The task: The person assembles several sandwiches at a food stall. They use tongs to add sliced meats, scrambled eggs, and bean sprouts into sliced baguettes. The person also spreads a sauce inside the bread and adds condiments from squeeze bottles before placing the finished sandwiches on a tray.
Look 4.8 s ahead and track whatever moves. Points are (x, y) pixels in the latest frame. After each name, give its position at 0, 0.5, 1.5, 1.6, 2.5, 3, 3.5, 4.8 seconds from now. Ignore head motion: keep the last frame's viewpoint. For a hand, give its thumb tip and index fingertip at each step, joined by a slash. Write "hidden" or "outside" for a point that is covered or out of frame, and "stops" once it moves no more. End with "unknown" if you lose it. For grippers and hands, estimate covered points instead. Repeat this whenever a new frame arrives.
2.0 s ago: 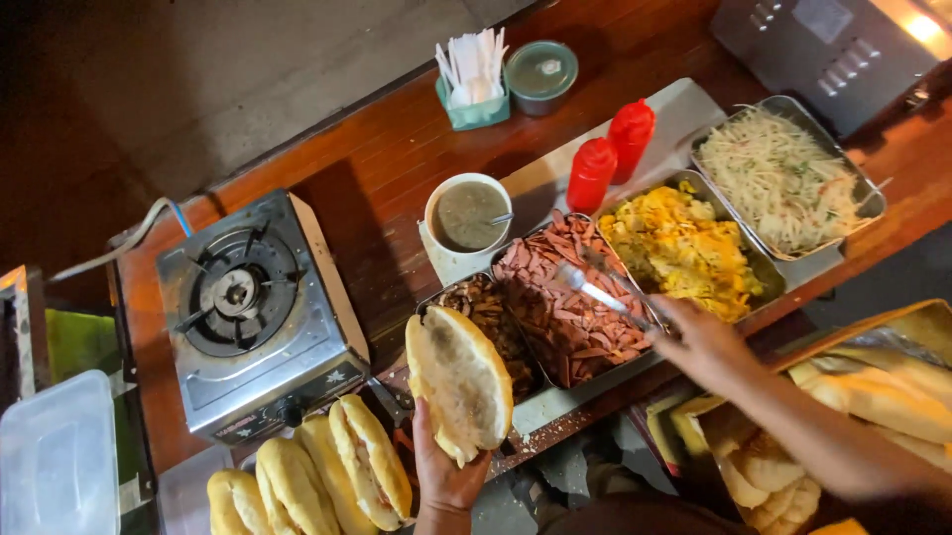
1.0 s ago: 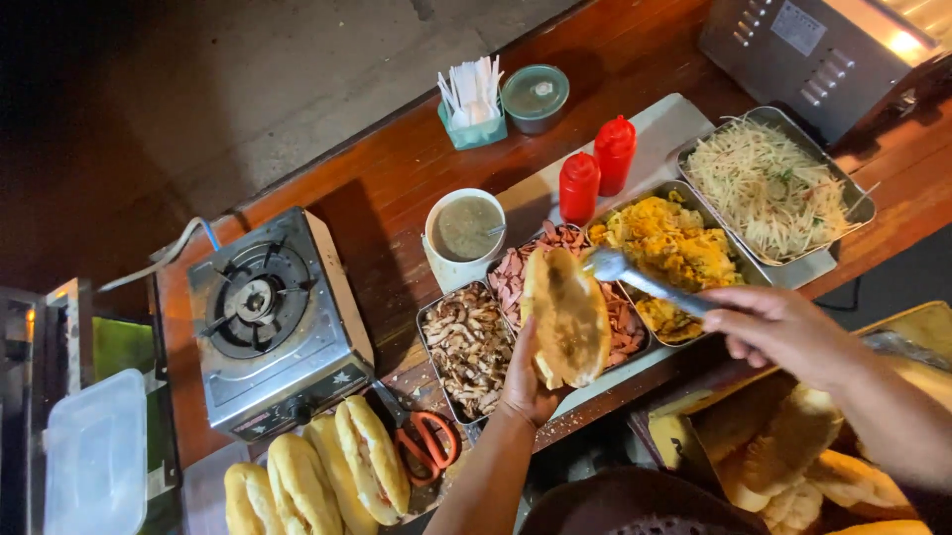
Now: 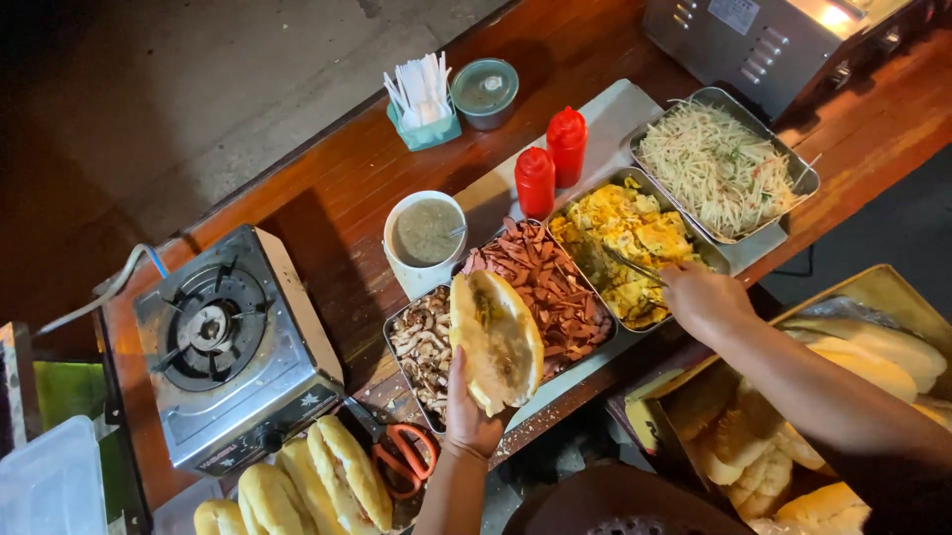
split baguette sandwich: (495, 340) (504, 336) (512, 294) (508, 293) (503, 305) (506, 311) (515, 296) (446, 329)
metal tongs: (640, 269) (635, 267) (613, 306) (592, 327) (778, 190) (792, 186) (705, 218) (541, 364)
left hand: (461, 351)/(490, 331) (469, 346)/(499, 333) (471, 313)/(509, 283) (466, 316)/(503, 274) (470, 323)/(489, 287) (475, 324)/(497, 306) (478, 312)/(505, 279) (409, 359)/(438, 327)
right hand: (670, 291)/(665, 270) (663, 288)/(663, 266) (660, 339)/(640, 303) (652, 353)/(629, 316) (791, 224)/(796, 211) (818, 219)/(824, 205) (773, 265)/(764, 235) (594, 387)/(568, 344)

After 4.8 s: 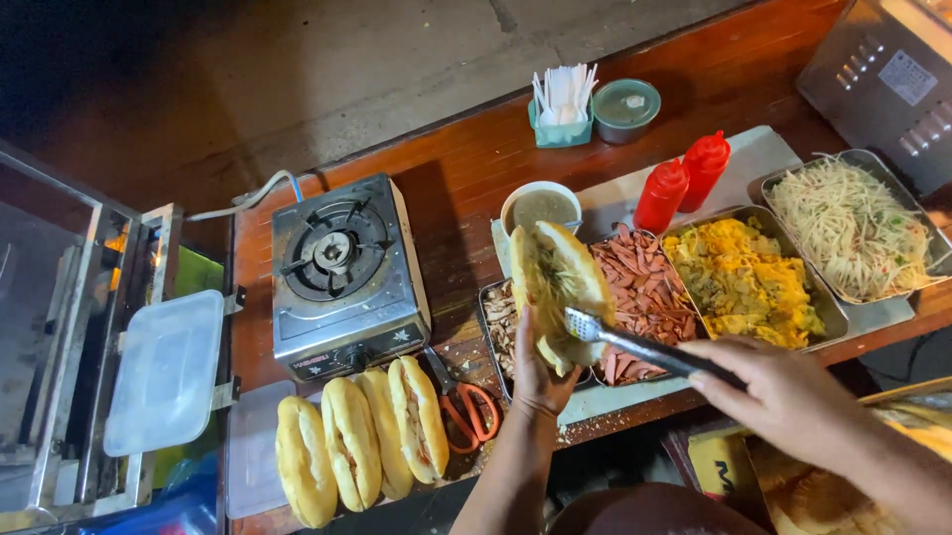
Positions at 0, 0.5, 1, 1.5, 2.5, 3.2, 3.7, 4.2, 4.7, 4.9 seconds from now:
split baguette sandwich: (561, 294) (518, 322) (540, 328) (525, 335) (516, 329) (558, 292) (568, 302) (495, 376) (488, 376) (499, 368)
metal tongs: (647, 348) (658, 325) (656, 309) (642, 298) hidden hidden hidden hidden (619, 321) (644, 281)
red squeeze bottle: (660, 196) (660, 196) (660, 196) (660, 196) (657, 155) (647, 235) (668, 179) (662, 214) (662, 196) (662, 196)
left hand: (526, 308)/(547, 294) (488, 336)/(506, 325) (511, 337)/(536, 323) (528, 377)/(497, 338) (479, 349)/(515, 326) (521, 305)/(553, 285) (530, 314)/(562, 297) (459, 391)/(488, 368) (452, 388)/(478, 370) (463, 375)/(489, 357)
right hand: (701, 380)/(678, 337) (694, 354)/(686, 318) (710, 340)/(691, 317) (662, 334)/(653, 295) (682, 181)/(670, 129) (635, 282)/(632, 231) (651, 199)/(654, 184) (666, 215)/(668, 193) (654, 358)/(654, 312) (683, 317)/(675, 297)

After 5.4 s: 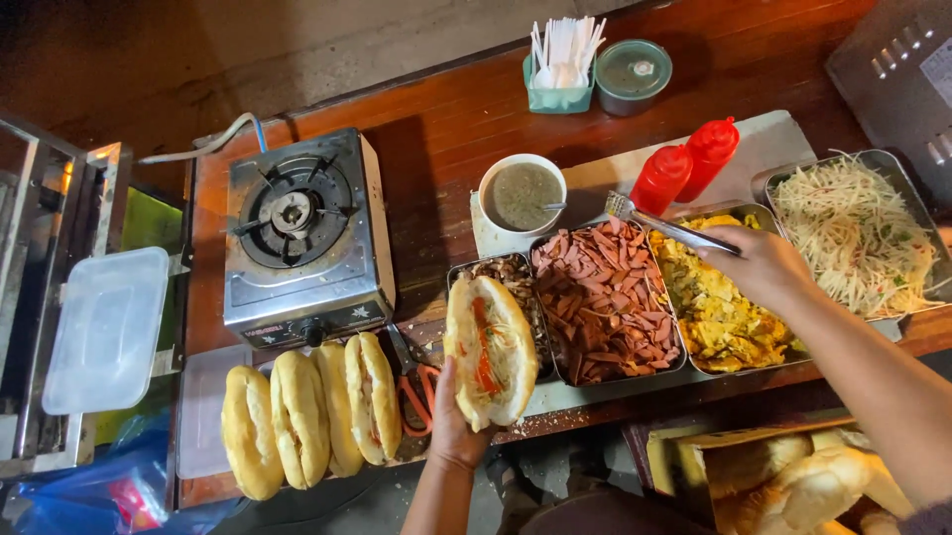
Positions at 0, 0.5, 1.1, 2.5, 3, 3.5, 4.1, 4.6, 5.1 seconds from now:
split baguette sandwich: (489, 351) (525, 331) (489, 345) (446, 362) (450, 359) (468, 343) (399, 388) (417, 396) (452, 379)
metal tongs: (672, 229) (621, 283) (689, 268) (603, 321) (698, 321) (638, 350) (600, 357) (558, 334) (508, 370)
left hand: (450, 359)/(481, 342) (477, 341)/(521, 312) (447, 352)/(487, 337) (396, 373)/(455, 329) (406, 365)/(453, 349) (422, 352)/(473, 335) (356, 401)/(404, 359) (376, 406)/(418, 374) (408, 387)/(451, 361)
right hand: (704, 256)/(704, 236) (670, 322)/(660, 293) (710, 292)/(720, 277) (642, 377)/(651, 336) (716, 352)/(740, 331) (696, 409)/(686, 383) (633, 393)/(634, 357) (580, 364)/(586, 337) (544, 406)/(544, 376)

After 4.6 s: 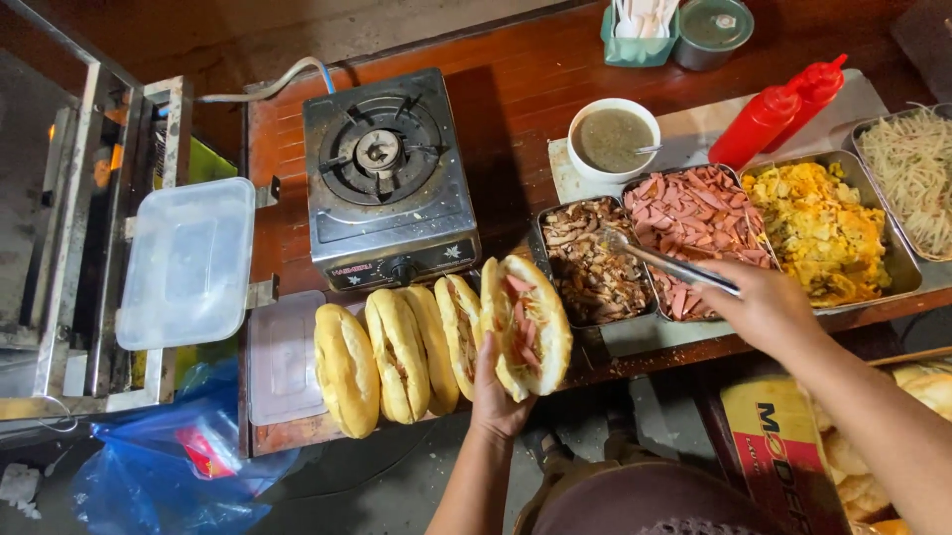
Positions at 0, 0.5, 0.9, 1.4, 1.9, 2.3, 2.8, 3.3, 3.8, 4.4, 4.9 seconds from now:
split baguette sandwich: (525, 325) (561, 307) (529, 321) (544, 308) (527, 319) (520, 317) (553, 309) (524, 327) (524, 319) (529, 292) (534, 317)
metal tongs: (669, 263) (631, 291) (666, 258) (666, 272) (656, 262) (668, 259) (642, 292) (675, 253) (692, 265) (653, 296) (716, 247)
left hand: (489, 332)/(519, 307) (521, 314)/(553, 294) (494, 332)/(522, 309) (507, 319)/(544, 308) (493, 329)/(524, 310) (490, 327)/(521, 311) (511, 317)/(546, 308) (488, 335)/(524, 317) (491, 326)/(522, 314) (497, 299)/(537, 272) (467, 321)/(522, 296)
right hand: (699, 288)/(697, 266) (680, 320)/(668, 297) (696, 283)/(696, 252) (718, 304)/(702, 283) (682, 284)/(678, 268) (711, 283)/(702, 261) (696, 311)/(679, 291) (708, 281)/(712, 256) (730, 285)/(724, 264) (719, 326)/(694, 300) (727, 291)/(757, 256)

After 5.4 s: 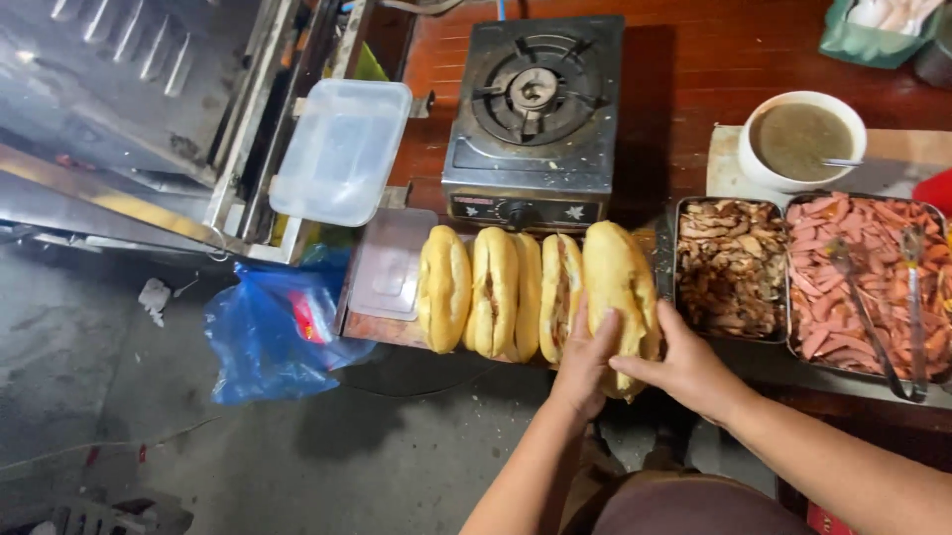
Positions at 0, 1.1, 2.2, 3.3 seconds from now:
split baguette sandwich: (620, 305) hidden hidden (575, 294)
plain whole baguette: hidden outside outside (876, 267)
left hand: (620, 308)/(589, 278) (569, 289)/(573, 265) outside (915, 288)/(890, 240)
right hand: (607, 358)/(627, 298) outside outside (886, 338)/(947, 249)

